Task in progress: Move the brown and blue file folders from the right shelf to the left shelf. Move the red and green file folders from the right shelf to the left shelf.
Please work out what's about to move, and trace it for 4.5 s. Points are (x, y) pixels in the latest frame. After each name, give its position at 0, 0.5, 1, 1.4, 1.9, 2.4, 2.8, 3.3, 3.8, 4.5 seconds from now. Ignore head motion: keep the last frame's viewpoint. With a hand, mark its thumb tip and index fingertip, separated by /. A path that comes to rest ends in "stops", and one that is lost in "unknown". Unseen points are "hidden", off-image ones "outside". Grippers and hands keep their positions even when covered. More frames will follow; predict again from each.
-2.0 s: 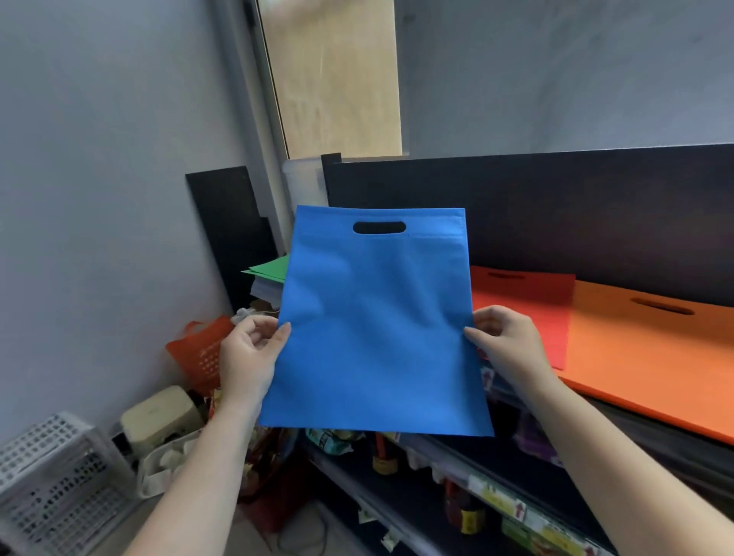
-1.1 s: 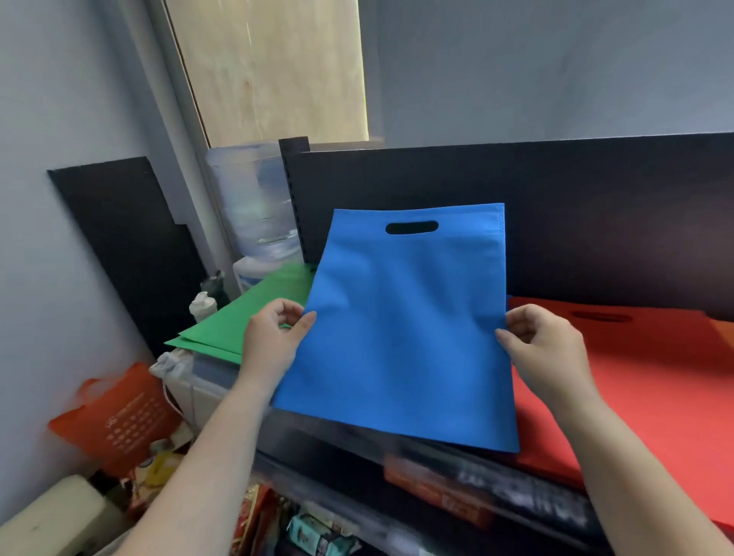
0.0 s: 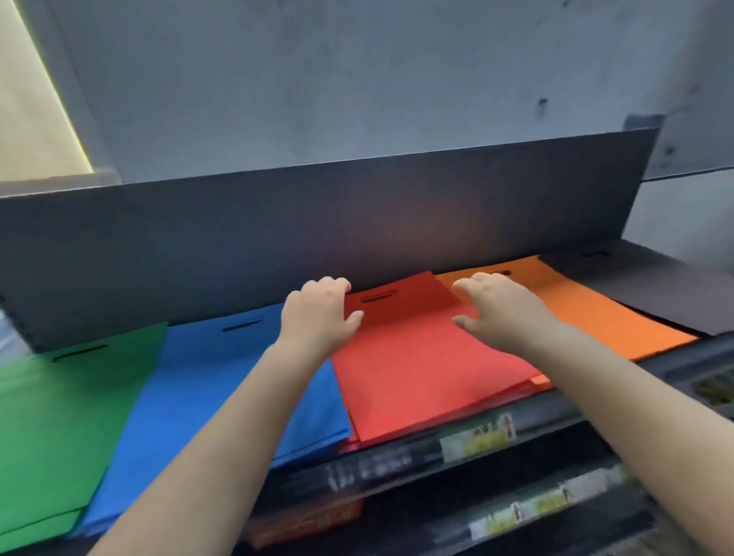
left hand: (361, 304)/(346, 282) (662, 290)/(637, 263) outside outside outside outside outside outside outside outside
right hand: (447, 310)/(451, 279) outside outside outside outside outside outside outside outside outside

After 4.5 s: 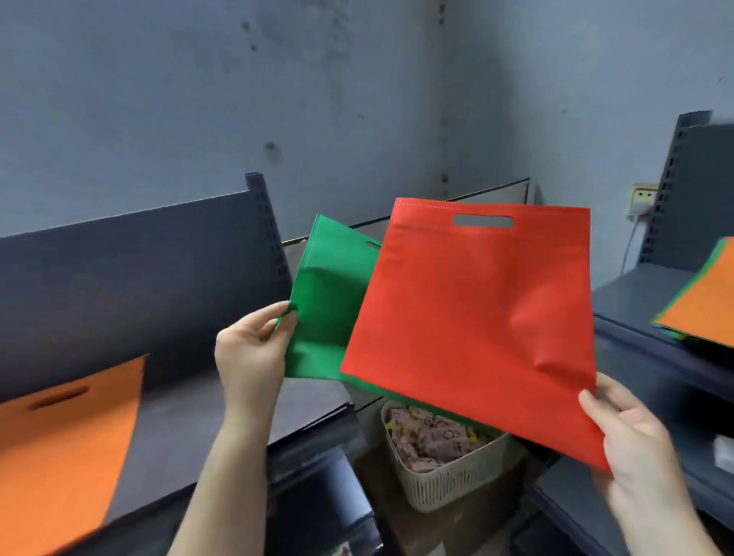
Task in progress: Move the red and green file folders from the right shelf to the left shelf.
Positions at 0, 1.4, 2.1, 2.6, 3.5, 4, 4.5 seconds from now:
red bag-style folder: (482, 321) outside outside outside stops
green bag-style folder: (329, 304) outside outside outside hidden hidden hidden
left hand: (291, 316)/(294, 304) outside unknown
right hand: (572, 393)/(570, 373) outside outside outside outside outside outside

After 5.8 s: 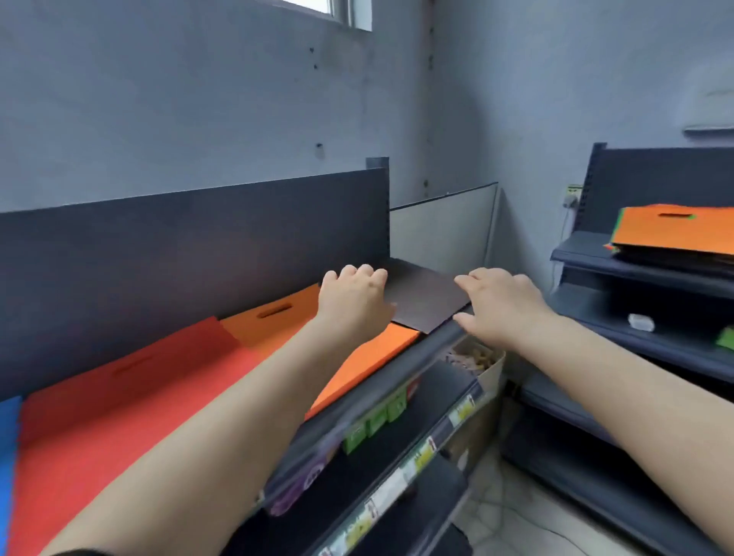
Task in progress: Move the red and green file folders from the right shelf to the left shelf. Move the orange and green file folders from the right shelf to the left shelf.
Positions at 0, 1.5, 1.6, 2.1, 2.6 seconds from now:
orange bag-style folder: (679, 229) (679, 229) (679, 229) (679, 229) (706, 219)
left hand: (395, 296)/(382, 271) (653, 236)/(646, 228) (650, 237)/(641, 233) (664, 237)/(657, 237) (638, 236)/(621, 234)
right hand: (448, 306)/(455, 279) (710, 243)/(721, 230) (710, 241)/(722, 232) (733, 246)/outside outside

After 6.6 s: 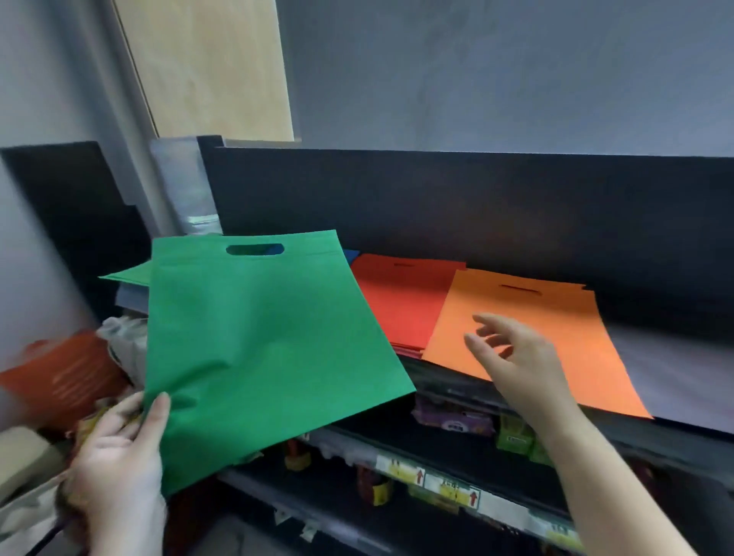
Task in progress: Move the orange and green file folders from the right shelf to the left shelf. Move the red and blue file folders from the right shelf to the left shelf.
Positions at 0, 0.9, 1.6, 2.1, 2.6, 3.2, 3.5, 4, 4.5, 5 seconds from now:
green bag-style folder: (258, 344) (91, 292) (146, 233) (189, 263) stops
left hand: (153, 392)/(149, 387) outside (78, 259)/(66, 246) (133, 271)/(129, 257) (166, 247)/(172, 234) (320, 269)/(328, 249) (438, 323)/(450, 294) outside unknown
right hand: (465, 332)/(466, 318) (173, 330)/(156, 325) (185, 263)/(187, 260) (204, 277)/(225, 277) (214, 259)/(236, 254) (353, 303)/(387, 283) (481, 374)/(536, 352) outside unknown

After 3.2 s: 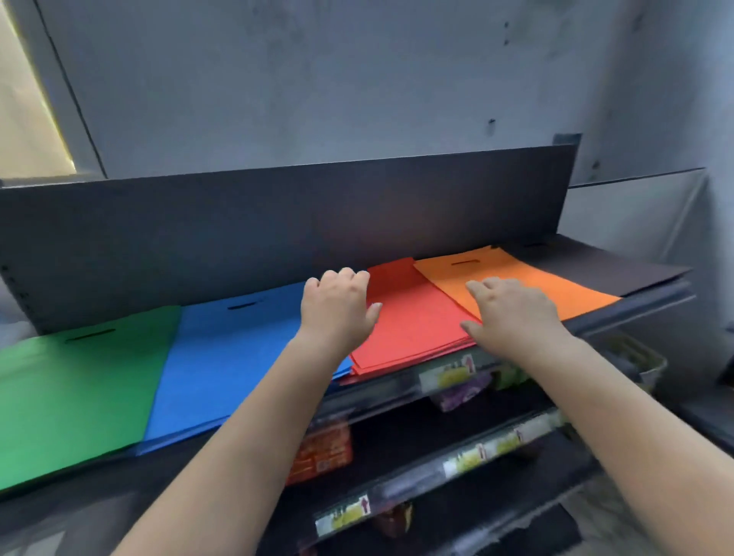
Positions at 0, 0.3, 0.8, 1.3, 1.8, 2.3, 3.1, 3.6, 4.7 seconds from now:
left hand: (380, 297)/(363, 275) (528, 294)/(508, 270) (732, 269)/(717, 247) outside outside outside outside outside outside
right hand: (452, 312)/(465, 280) (598, 310)/(610, 278) outside outside outside outside outside outside outside

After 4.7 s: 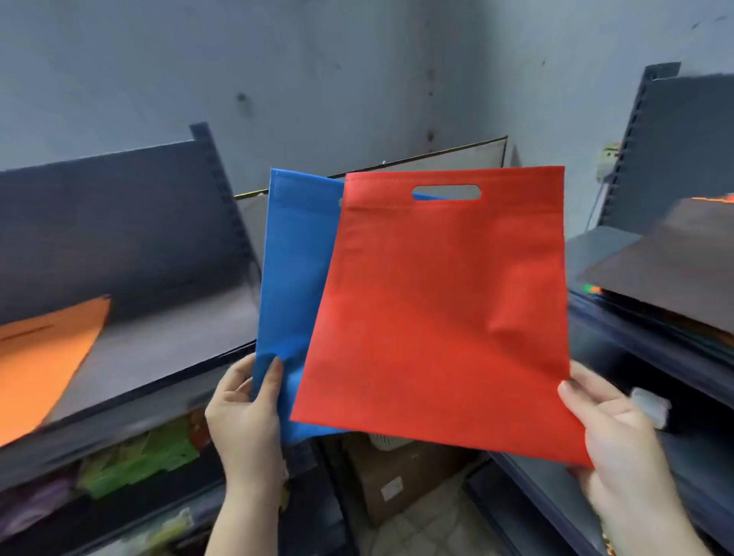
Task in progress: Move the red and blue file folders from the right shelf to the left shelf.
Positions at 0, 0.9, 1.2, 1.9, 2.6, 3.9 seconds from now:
red bag-style folder: (447, 310) outside outside outside outside outside
blue bag-style folder: (296, 292) outside outside hidden outside outside
left hand: (273, 359)/(270, 354) outside unknown
right hand: (553, 384)/(543, 359) (15, 503)/outside outside outside outside outside

